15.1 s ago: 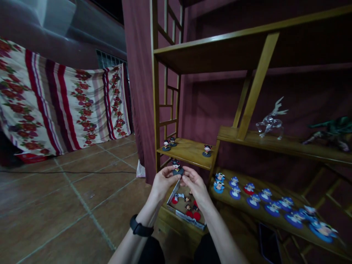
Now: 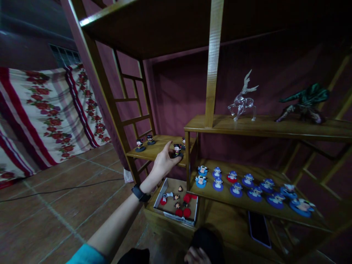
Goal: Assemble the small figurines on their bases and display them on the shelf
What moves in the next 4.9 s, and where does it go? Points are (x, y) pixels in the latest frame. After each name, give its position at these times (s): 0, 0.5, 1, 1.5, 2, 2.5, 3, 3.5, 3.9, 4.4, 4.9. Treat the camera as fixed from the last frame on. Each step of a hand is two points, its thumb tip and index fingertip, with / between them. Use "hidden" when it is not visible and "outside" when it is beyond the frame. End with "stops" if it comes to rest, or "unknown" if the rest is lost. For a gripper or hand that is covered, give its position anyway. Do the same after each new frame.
red round base: (163, 202) (163, 202) (163, 202) (163, 202) (163, 202) (163, 201) (164, 193) (158, 194) (157, 194) (160, 194) (161, 195)
small white figurine: (165, 197) (165, 197) (165, 197) (162, 195) (166, 193) (170, 190) (171, 192) (173, 194) (174, 194) (167, 186) (167, 187)
left hand: (180, 158)/(172, 142) (165, 161)/(158, 149) (150, 194)/(150, 189) (153, 191)/(153, 190) (152, 190)/(153, 189) (154, 190)/(155, 189) (164, 193)/(164, 192) (159, 192)/(158, 191) (157, 193)/(157, 192) (159, 193)/(160, 192) (160, 193)/(161, 192)

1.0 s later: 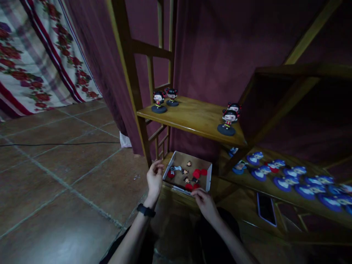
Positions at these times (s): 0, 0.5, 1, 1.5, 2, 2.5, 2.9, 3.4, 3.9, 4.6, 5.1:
red round base: (171, 175) (171, 175) (171, 175) (171, 175) (176, 169) (168, 168) (166, 168) (170, 169) stops
small white figurine: (173, 169) (171, 170) (177, 168) (184, 166) (183, 167) (182, 168) (183, 168) (180, 161) (181, 162) (177, 164) (175, 166)
left hand: (161, 168)/(160, 163) (164, 165)/(163, 163) (163, 164)/(162, 162) (165, 164)/(164, 163) (176, 168)/(175, 167) (169, 167)/(167, 165) (167, 167)/(166, 166) (170, 168)/(170, 166) stops
right hand: (197, 197)/(191, 197) (177, 172)/(171, 167) (179, 172)/(176, 169) (171, 177)/(171, 173) (179, 167)/(180, 167) (187, 167)/(183, 166) (190, 169)/(186, 169) (182, 161)/(180, 160) (182, 161)/(181, 159) (177, 166)/(176, 161) (176, 167)/(174, 162)

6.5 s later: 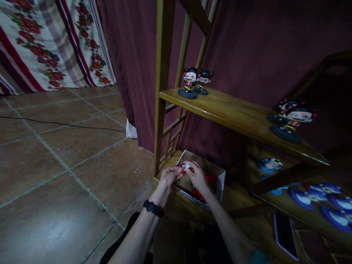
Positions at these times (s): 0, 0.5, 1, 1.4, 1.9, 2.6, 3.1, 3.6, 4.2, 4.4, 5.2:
red round base: (181, 169) (182, 170) (182, 169) (183, 171) (183, 172) (183, 170) (185, 164) (186, 173) (204, 192) (206, 193) (200, 191)
small white figurine: (185, 167) (185, 167) (183, 164) (183, 165) (183, 166) (183, 164) (185, 160) (183, 169) (198, 188) (201, 188) (200, 184)
left hand: (184, 168)/(183, 169) (184, 168)/(183, 169) (182, 166)/(182, 166) (182, 166)/(183, 167) (181, 167)/(182, 168) (181, 166)/(180, 164) (189, 167)/(186, 159) (189, 176)/(184, 166) (212, 206)/(204, 185) (216, 205)/(206, 187) (208, 199)/(202, 183)
right hand: (187, 169)/(184, 163) (187, 169)/(183, 163) (187, 166)/(186, 160) (186, 167)/(184, 165) (186, 168)/(183, 166) (187, 167)/(186, 165) (191, 164)/(190, 162) (191, 174)/(190, 170) (211, 197)/(204, 182) (214, 198)/(205, 183) (212, 194)/(203, 180)

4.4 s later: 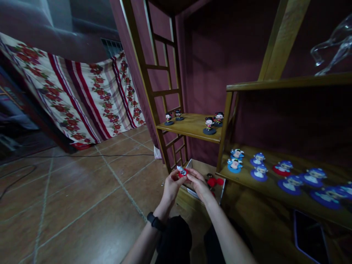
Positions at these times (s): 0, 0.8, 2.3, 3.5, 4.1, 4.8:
red round base: (184, 173) (180, 172) (187, 118) stops
small white figurine: (181, 170) (180, 168) (186, 113) stops
left hand: (187, 178)/(185, 170) (185, 176)/(180, 167) (192, 120)/(190, 120) (189, 121)/(181, 115) (189, 120)/(183, 115) (191, 121)/(185, 115)
right hand: (189, 175)/(187, 169) (187, 173)/(184, 167) (191, 168)/(188, 166) (191, 169)/(189, 167) (192, 168)/(189, 167) (189, 170)/(187, 169)

